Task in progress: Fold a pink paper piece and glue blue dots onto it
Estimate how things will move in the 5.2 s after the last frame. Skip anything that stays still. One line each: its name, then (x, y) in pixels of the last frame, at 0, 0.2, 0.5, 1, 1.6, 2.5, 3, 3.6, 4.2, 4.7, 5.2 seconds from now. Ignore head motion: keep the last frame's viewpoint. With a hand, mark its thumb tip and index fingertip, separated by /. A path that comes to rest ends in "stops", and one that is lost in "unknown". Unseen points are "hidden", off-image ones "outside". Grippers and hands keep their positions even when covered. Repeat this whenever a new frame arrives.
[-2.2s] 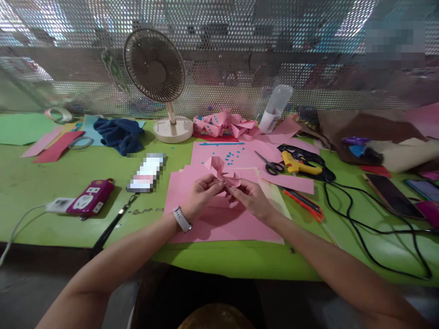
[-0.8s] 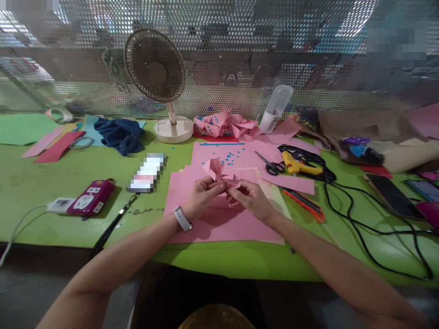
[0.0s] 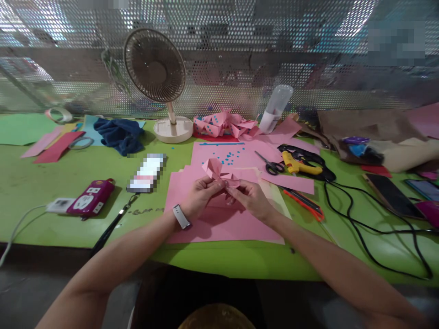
folded pink paper bow: (221, 177) (221, 177) (221, 177) (225, 178) (225, 179) (233, 198) (235, 186) (229, 180) (223, 174) (224, 175) (229, 188)
left hand: (226, 182)/(226, 184) (225, 183)/(225, 184) (226, 183)/(225, 183) (230, 188)/(227, 187) (231, 192)/(230, 198) (231, 207)/(220, 211) (223, 186)/(220, 189) (220, 180)/(220, 178) (211, 172)/(210, 154) (218, 174)/(217, 183) (224, 198)/(226, 200)
right hand: (227, 189)/(225, 190) (226, 189)/(226, 192) (226, 189)/(228, 193) (232, 184)/(237, 194) (232, 188)/(238, 198) (241, 176)/(241, 186) (245, 170)/(245, 183) (241, 175)/(233, 174) (237, 186)/(238, 161) (230, 191)/(234, 167) (232, 194)/(228, 190)

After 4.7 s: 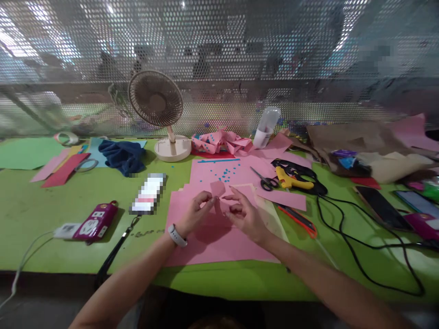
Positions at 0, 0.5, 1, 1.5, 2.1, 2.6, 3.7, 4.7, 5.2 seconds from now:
folded pink paper bow: (221, 196) (225, 210) (223, 201) (220, 198) (217, 198) (216, 199) (217, 199) (200, 200) (208, 206)
left hand: (215, 197)/(214, 204) (220, 221)/(223, 222) (215, 210)/(213, 204) (211, 206)/(216, 193) (208, 205)/(214, 192) (202, 194)/(206, 191) (203, 194)/(207, 191) (199, 191)/(205, 192) (205, 197)/(208, 200)
right hand: (226, 212)/(230, 188) (228, 216)/(224, 213) (234, 198)/(235, 200) (230, 171)/(229, 170) (223, 175)/(224, 167) (237, 165)/(232, 166) (240, 166)/(233, 170) (199, 188)/(200, 182) (208, 191)/(210, 193)

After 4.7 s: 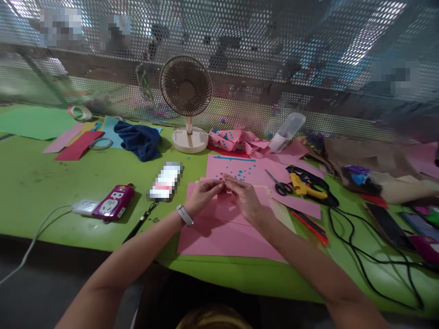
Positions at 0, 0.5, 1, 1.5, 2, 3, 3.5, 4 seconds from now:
folded pink paper bow: (224, 195) (230, 201) (236, 201) (232, 194) (236, 203) (236, 201) stops
yellow hot glue gun: (304, 187) (304, 187) (304, 187) (304, 187) (304, 187) (304, 187) (302, 187) (334, 181)
pink paper strip: (297, 204) (297, 204) (297, 204) (297, 204) (297, 203) (277, 165) (271, 171) (271, 171)
left hand: (225, 185)/(228, 187) (229, 192)/(229, 195) (229, 194)/(230, 197) (222, 190)/(222, 186) (223, 201)/(217, 203) (224, 199)/(221, 200) (217, 207)/(225, 198) (219, 208)/(220, 202)
right hand: (224, 183)/(223, 176) (233, 187)/(233, 189) (236, 182)/(238, 186) (259, 174)/(258, 177) (302, 214)/(300, 217) (273, 172)/(270, 166) (316, 199)/(311, 182) (334, 188)/(338, 180)

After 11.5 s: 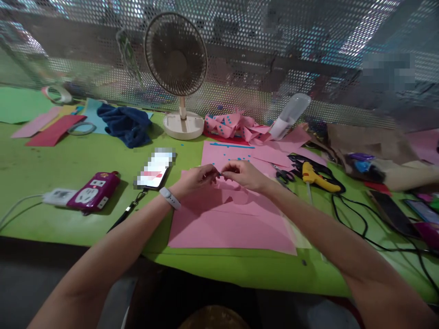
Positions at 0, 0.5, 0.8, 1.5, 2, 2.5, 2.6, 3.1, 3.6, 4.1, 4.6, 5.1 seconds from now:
folded pink paper bow: (228, 186) (228, 188) (228, 188) (225, 187) (222, 188) (225, 191) (225, 192) (234, 184) (238, 189) (234, 188) stops
small blue paper dot: (222, 175) (221, 175) (224, 171) (224, 177) (223, 178) (229, 192) (228, 195) (240, 182) (244, 184) (237, 188) stops
left hand: (217, 175)/(218, 178) (214, 175)/(216, 179) (215, 174)/(215, 178) (218, 177)/(220, 180) (218, 179)/(219, 182) (215, 170)/(216, 173) (215, 171)/(214, 173) (221, 165)/(224, 180) (232, 190)/(234, 178) (232, 187)/(232, 177) (233, 189)/(234, 180) (233, 189)/(235, 180)
right hand: (222, 175)/(222, 176) (223, 176)/(222, 177) (226, 171)/(226, 172) (227, 178)/(224, 179) (226, 181)/(222, 181) (231, 193)/(229, 194) (232, 196)/(230, 198) (244, 183)/(242, 184) (248, 186)/(246, 188) (239, 187)/(238, 190) (238, 187)/(237, 188) (238, 187)/(236, 187)

